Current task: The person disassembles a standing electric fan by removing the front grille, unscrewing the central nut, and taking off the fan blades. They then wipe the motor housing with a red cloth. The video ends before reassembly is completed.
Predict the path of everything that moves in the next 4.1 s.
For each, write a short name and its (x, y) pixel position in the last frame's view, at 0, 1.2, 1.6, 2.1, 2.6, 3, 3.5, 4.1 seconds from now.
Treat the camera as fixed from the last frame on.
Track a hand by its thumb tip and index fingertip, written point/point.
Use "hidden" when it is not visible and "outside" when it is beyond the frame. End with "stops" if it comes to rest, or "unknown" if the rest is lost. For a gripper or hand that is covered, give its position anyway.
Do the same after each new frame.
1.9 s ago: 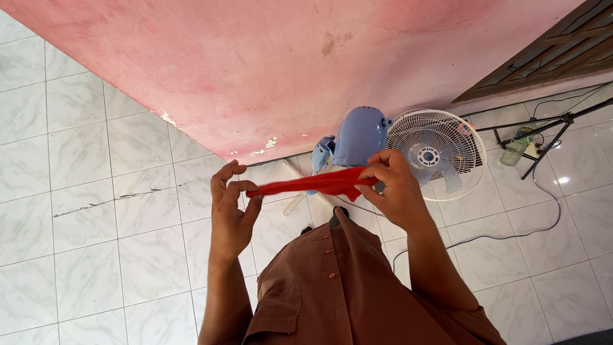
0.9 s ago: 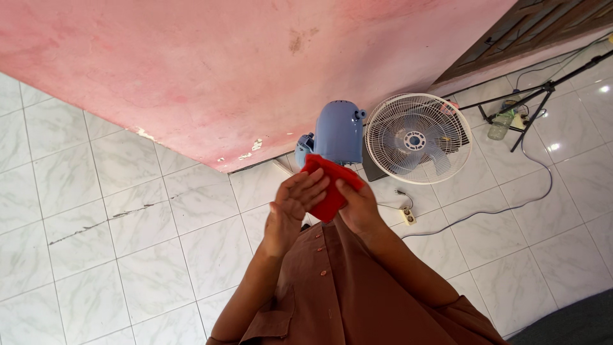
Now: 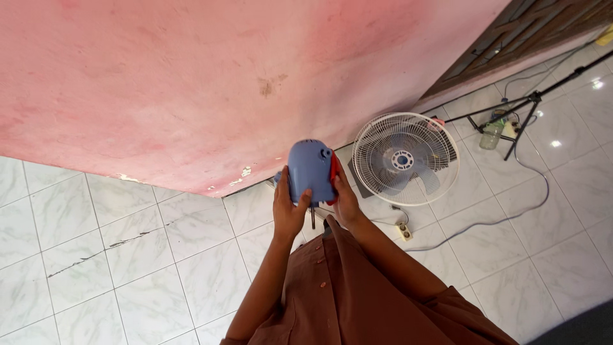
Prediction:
red cloth: (334, 174) (285, 142) (288, 156) (304, 137) (331, 183) (312, 185) (322, 176) (368, 198)
left hand: (308, 190)/(283, 168) (320, 190)/(280, 173) (322, 194)/(284, 177) (321, 197)/(281, 176) (321, 202)/(285, 166) (307, 210)/(299, 181) (302, 214)/(298, 187) (297, 210)/(300, 190)
right hand: (338, 175)/(330, 158) (296, 161)/(281, 157) (295, 159)/(291, 159) (319, 135)/(300, 141) (337, 193)/(332, 172) (305, 209)/(301, 200) (314, 195)/(317, 177) (400, 219)/(396, 213)

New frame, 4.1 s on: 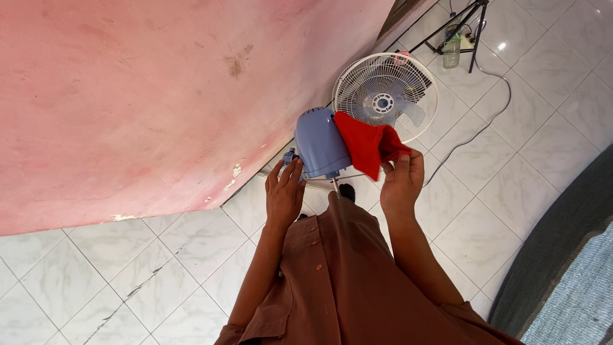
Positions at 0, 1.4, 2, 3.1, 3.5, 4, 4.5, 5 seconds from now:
red cloth: (369, 145) (326, 207) (344, 193) (309, 134) (284, 141) (267, 152) (228, 206) (248, 204)
left hand: (303, 182)/(300, 161) (301, 179)/(294, 163) (301, 181)/(293, 164) (276, 197)/(277, 186) (261, 200)/(262, 192) (233, 208)/(238, 203) (233, 215)/(215, 205) (235, 212)/(247, 207)
right hand: (407, 153)/(400, 149) (326, 186)/(321, 192) (351, 175)/(340, 182) (290, 185)/(286, 156) (278, 179)/(280, 171) (262, 184)/(267, 175) (233, 206)/(230, 200) (258, 203)/(251, 184)

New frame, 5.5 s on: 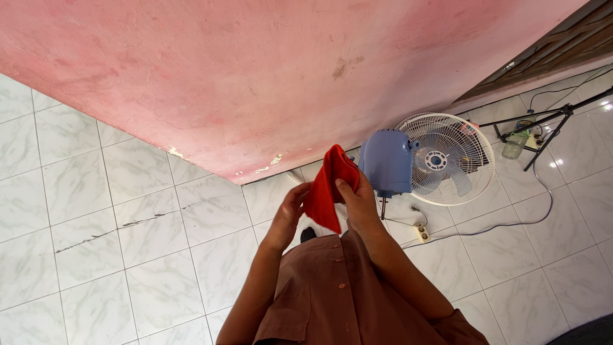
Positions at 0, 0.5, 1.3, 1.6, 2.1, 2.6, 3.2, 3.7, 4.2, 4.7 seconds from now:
red cloth: (330, 186) (323, 194) (334, 167) (384, 164) (339, 191) (343, 195) (334, 191) (338, 202) (361, 144) (361, 152)
left hand: (285, 205)/(310, 183) (294, 188)/(302, 190) (324, 163)/(330, 157) (363, 168)/(374, 160) (321, 178)/(332, 178) (296, 195)/(295, 188) (332, 200)/(330, 191) (327, 197)/(314, 172) (362, 161)/(358, 143) (359, 148)/(362, 140)
right hand: (338, 178)/(340, 162) (341, 180)/(349, 182) (394, 170)/(411, 154) (407, 181)/(441, 153) (371, 189)/(367, 170) (380, 181)/(380, 177) (352, 189)/(347, 183) (357, 191)/(349, 184) (407, 172)/(427, 155) (402, 169)/(417, 148)

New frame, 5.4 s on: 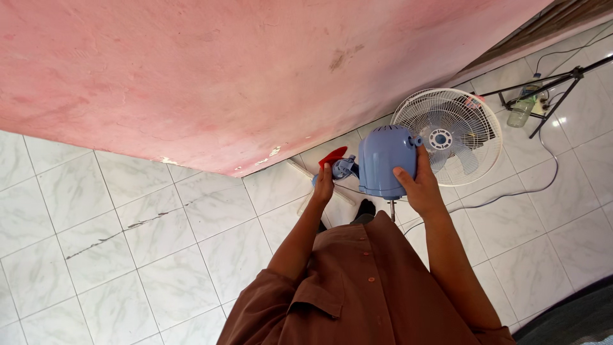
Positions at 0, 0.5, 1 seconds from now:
left hand: (326, 161)/(340, 155) (320, 164)/(325, 154) (337, 161)/(350, 153)

